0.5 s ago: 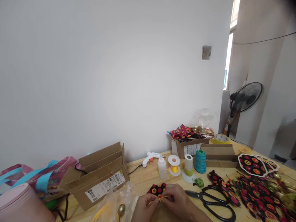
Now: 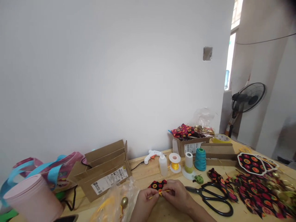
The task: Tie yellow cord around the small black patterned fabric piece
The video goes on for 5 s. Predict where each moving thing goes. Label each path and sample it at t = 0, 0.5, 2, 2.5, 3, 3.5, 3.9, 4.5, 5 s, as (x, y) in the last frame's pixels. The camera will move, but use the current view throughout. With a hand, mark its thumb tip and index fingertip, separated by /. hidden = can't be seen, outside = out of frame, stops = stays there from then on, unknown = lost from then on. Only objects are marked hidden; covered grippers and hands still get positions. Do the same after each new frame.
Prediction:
right hand: (164, 191)/(162, 194) (164, 190)/(162, 195) (165, 190)/(163, 194) (164, 189)/(165, 195) (167, 189)/(168, 195) (168, 185)/(163, 189) (165, 196)/(158, 194) (165, 196)/(164, 197) (164, 195)/(161, 198)

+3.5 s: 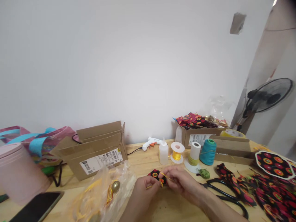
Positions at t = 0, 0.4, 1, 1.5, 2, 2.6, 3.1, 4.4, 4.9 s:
small black patterned fabric piece: (157, 176) (158, 175) (156, 174) (158, 174) (158, 174) (163, 176) (158, 175) stops
yellow cord: (162, 179) (156, 181) (158, 184) (156, 182) (157, 182) (162, 185) (159, 184) (162, 180) (163, 181)
left hand: (160, 180)/(161, 188) (160, 183)/(162, 187) (159, 182)/(159, 184) (162, 183)/(158, 179) (161, 183)/(153, 182) (161, 185)/(155, 181) (161, 185)/(157, 179) (157, 180)/(158, 187) (161, 182)/(162, 185)
right hand: (166, 174)/(160, 177) (161, 186)/(153, 183) (161, 185)/(160, 186) (161, 184)/(157, 187) (160, 184)/(159, 184) (197, 152)/(200, 193) (163, 187)/(163, 186) (165, 168)/(167, 168) (165, 171)/(166, 171)

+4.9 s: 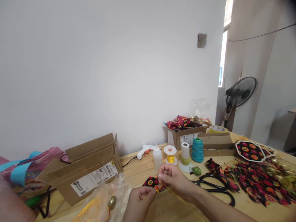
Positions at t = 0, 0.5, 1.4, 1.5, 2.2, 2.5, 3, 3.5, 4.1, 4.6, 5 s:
yellow cord: (159, 187) (159, 185) (154, 190) (156, 194) (156, 189) stops
right hand: (159, 176)/(160, 176) (160, 170)/(162, 172) (155, 192)/(152, 186) (155, 193)/(153, 190) (157, 184)/(159, 187) (158, 183)/(159, 185) (158, 187)/(156, 188) (159, 189)/(157, 190) (158, 190)/(156, 191) (159, 188)/(156, 191) (160, 186)/(156, 190)

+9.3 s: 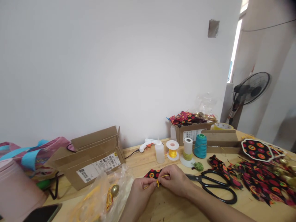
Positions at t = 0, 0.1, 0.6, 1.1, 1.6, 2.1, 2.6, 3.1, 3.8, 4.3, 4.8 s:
left hand: (157, 181)/(161, 182) (158, 182)/(161, 182) (157, 182)/(159, 183) (156, 180)/(157, 184) (157, 178)/(157, 187) (157, 180)/(155, 176) (157, 182)/(152, 175) (157, 183)/(155, 178) (158, 182)/(160, 188) (157, 182)/(160, 185) (157, 182)/(158, 188)
right hand: (163, 179)/(158, 182) (163, 178)/(159, 182) (162, 178)/(160, 182) (163, 181)/(152, 177) (159, 183)/(158, 184) (160, 181)/(155, 187) (171, 165)/(173, 181) (161, 186)/(159, 182) (161, 165)/(163, 169) (163, 162)/(165, 166) (162, 161)/(164, 167)

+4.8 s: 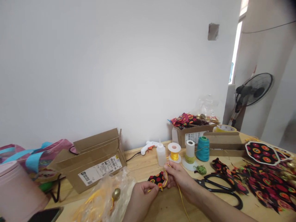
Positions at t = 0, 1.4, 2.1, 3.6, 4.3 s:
yellow cord: (164, 183) (162, 184) (160, 185) (160, 185) (158, 188)
left hand: (159, 185)/(160, 191) (162, 188)/(165, 191) (160, 186)/(162, 186) (159, 185)/(162, 185) (159, 190)/(164, 192)
right hand: (163, 164)/(165, 169) (162, 170)/(162, 169) (162, 183)/(161, 186) (161, 179)/(161, 187) (162, 193)/(153, 190)

